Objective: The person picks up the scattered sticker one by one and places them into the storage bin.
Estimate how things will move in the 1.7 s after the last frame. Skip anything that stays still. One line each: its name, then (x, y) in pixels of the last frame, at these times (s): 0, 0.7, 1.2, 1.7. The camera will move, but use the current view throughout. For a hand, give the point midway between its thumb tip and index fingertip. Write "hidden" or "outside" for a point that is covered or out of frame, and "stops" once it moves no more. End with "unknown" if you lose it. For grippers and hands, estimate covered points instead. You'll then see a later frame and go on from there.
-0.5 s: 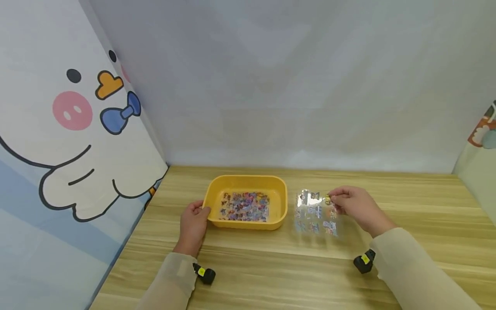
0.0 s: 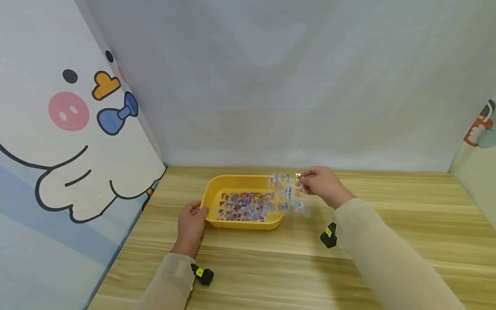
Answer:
clear cartoon sticker sheet: (285, 194) (257, 196) (250, 200) hidden
right hand: (294, 178) (265, 179) (258, 182) unknown

